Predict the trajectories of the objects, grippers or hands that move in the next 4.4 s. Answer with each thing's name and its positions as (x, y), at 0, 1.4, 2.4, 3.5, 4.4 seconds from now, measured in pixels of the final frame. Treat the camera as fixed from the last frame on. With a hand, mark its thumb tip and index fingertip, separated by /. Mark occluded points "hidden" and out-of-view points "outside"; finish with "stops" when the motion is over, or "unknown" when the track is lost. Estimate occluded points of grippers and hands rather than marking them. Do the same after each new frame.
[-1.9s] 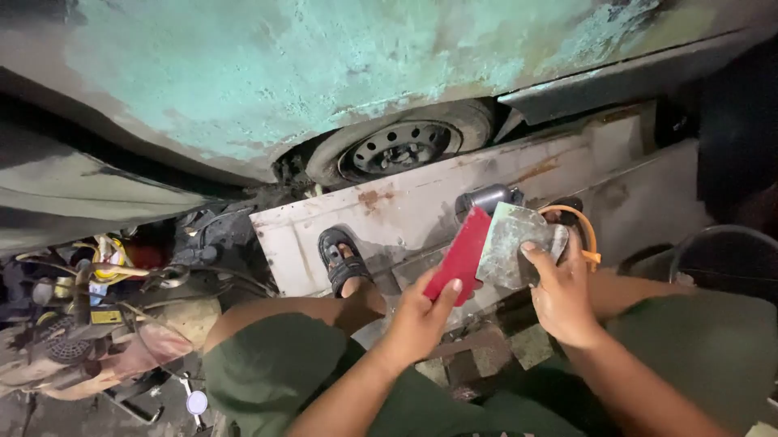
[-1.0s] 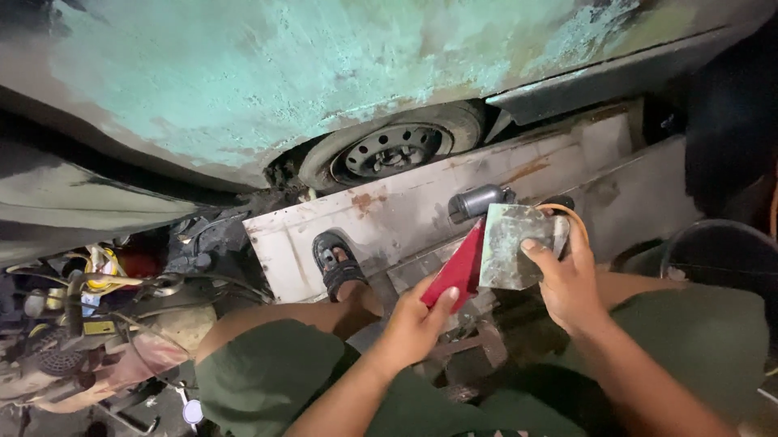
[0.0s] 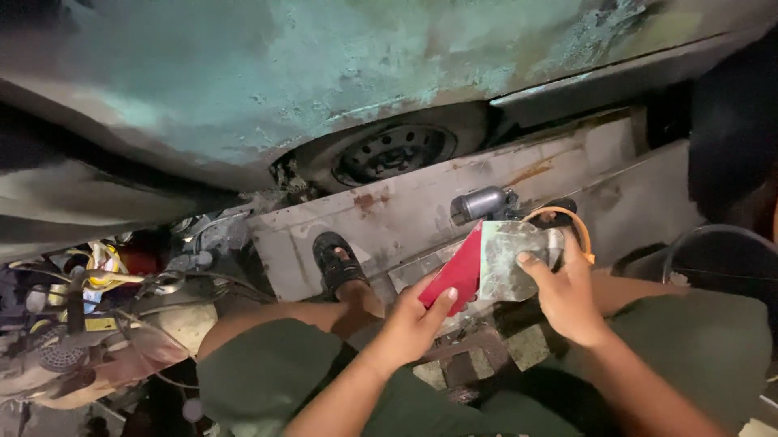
red plastic spreader: (458, 271) (373, 228) (354, 197) (365, 197) (280, 12)
metal putty scraper: (515, 260) (470, 236) outside outside hidden
left hand: (453, 291)/(461, 272) (382, 246)/(384, 239) (340, 195)/(364, 195) (354, 198)/(377, 202) outside
right hand: (523, 253)/(538, 228) (482, 233)/(488, 222) outside outside (487, 249)/(494, 282)

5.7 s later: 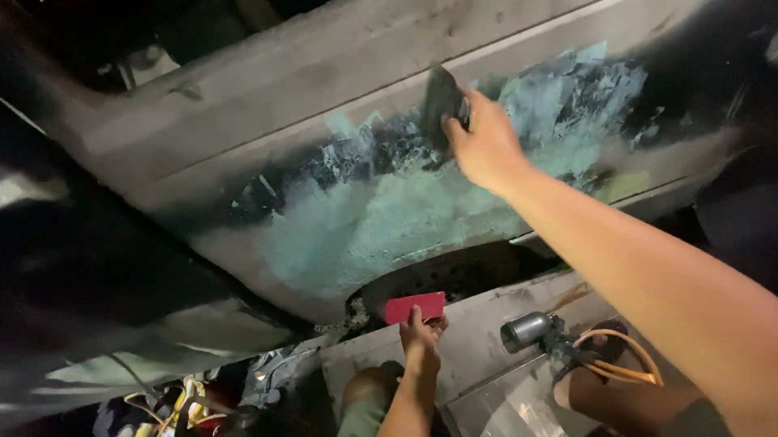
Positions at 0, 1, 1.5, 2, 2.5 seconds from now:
red plastic spreader: (415, 307) (399, 287) (355, 205) (339, 243) (300, 163)
metal putty scraper: (442, 109) (507, 308) (548, 391) (547, 390) (544, 400)
left hand: (415, 307)/(420, 305) (395, 285)/(402, 288) (337, 200)/(344, 203) (336, 235)/(337, 241) (317, 174)/(317, 182)
right hand: (454, 120)/(472, 95) (515, 334)/(486, 305) (540, 387)/(529, 383) (538, 388)/(545, 386) (539, 398)/(552, 399)

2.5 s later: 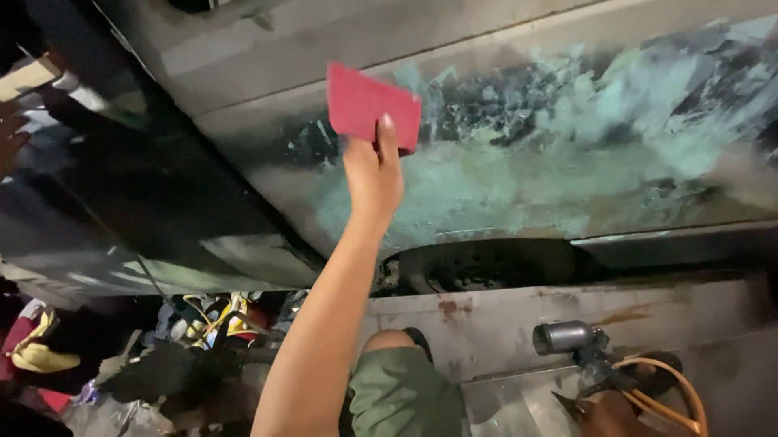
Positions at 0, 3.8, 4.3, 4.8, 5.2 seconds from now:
red plastic spreader: (373, 109) (408, 177) (395, 90) (470, 208) (454, 278)
metal putty scraper: (574, 410) hidden hidden hidden (549, 282)
left hand: (389, 125)/(387, 134) (429, 175)/(428, 179) (385, 123)/(379, 119) (461, 233)/(460, 222) (459, 284)/(455, 298)

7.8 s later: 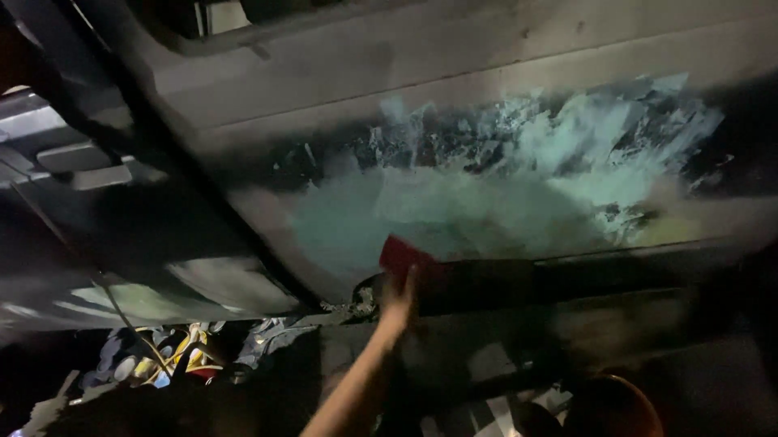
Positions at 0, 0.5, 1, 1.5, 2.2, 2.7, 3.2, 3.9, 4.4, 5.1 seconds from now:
red plastic spreader: (407, 260) (409, 303) (423, 301) (426, 302) (416, 299) (404, 206) (421, 238) (479, 354) (491, 372) (504, 391)
metal putty scraper: hidden (507, 239) (493, 182) (503, 82) (494, 255) hidden hidden (531, 344) (540, 348) (531, 347)
left hand: (412, 274)/(409, 262) (403, 302)/(404, 311) (418, 300)/(429, 303) (422, 302)/(434, 308) (412, 299)/(420, 302) (397, 199)/(405, 208) (428, 244)/(422, 282) (484, 366)/(476, 395) (499, 391)/(499, 388) (514, 409)/(506, 424)
right hand: (512, 413)/(520, 423) (509, 237)/(516, 235) (497, 166)/(497, 166) (519, 123)/(509, 78) (497, 283)/(485, 270) unknown

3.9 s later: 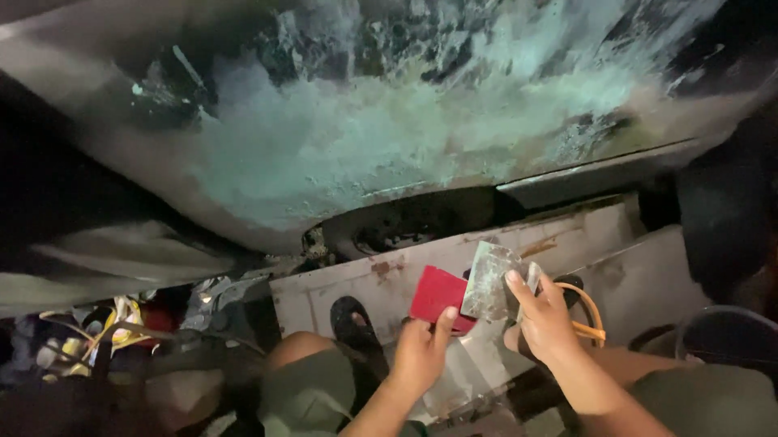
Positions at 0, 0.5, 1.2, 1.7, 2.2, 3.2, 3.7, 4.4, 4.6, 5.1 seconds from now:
red plastic spreader: (442, 299) (456, 316) (470, 332) (466, 320) (457, 317) (422, 292) (442, 308) (453, 318) (433, 302) (443, 303)
metal putty scraper: (496, 282) (506, 286) (497, 286) (516, 274) (513, 293) (504, 298) (488, 290) (484, 312) (499, 303) (529, 305)
left hand: (449, 312)/(442, 341) (466, 335)/(465, 329) (481, 349)/(473, 363) (468, 323)/(479, 321) (452, 319)/(459, 321) (425, 307)/(428, 304) (454, 324)/(459, 342) (455, 324)/(462, 322) (431, 311)/(444, 317) (444, 316)/(450, 308)
right hand: (512, 276)/(521, 294) (521, 274)/(521, 289) (510, 272)/(512, 279) (548, 265)/(543, 260) (520, 306)/(511, 286) (513, 303)/(513, 301) (493, 291)/(494, 281) (510, 326)/(490, 310) (520, 330)/(506, 309) (548, 328)/(539, 302)

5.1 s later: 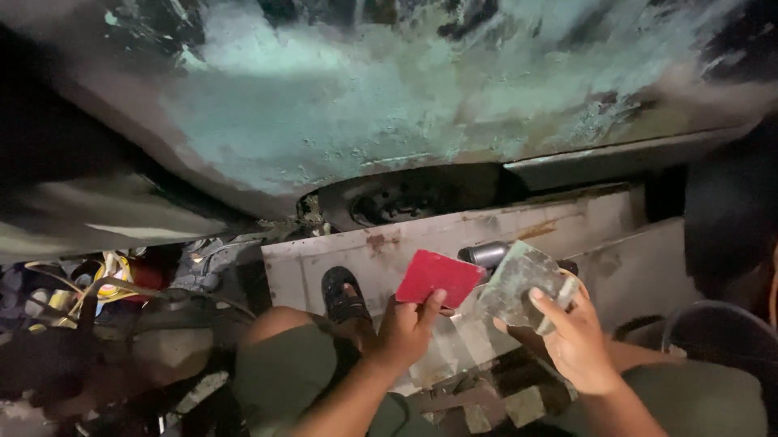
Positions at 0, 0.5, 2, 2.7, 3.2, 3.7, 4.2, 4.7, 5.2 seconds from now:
red plastic spreader: (439, 280) (447, 296) (437, 290) (448, 298) (473, 325) (453, 303) (446, 305) (457, 305) (475, 325)
metal putty scraper: (526, 286) (517, 283) (514, 270) (504, 266) (502, 261) (485, 312) (516, 313) (521, 294) (532, 285)
left hand: (439, 294)/(445, 285) (449, 307)/(455, 300) (438, 299)/(446, 292) (449, 312)/(459, 324) (470, 333)/(446, 349) (454, 314)/(468, 309) (436, 309)/(449, 304) (463, 329)/(450, 333) (475, 337)/(451, 357)
right hand: (543, 311)/(537, 285) (525, 284)/(517, 276) (518, 274)/(519, 278) (511, 269)/(508, 266) (512, 267)/(531, 283) (504, 334)/(488, 314) (530, 326)/(513, 313) (538, 325)/(529, 300) (541, 299)/(534, 298)

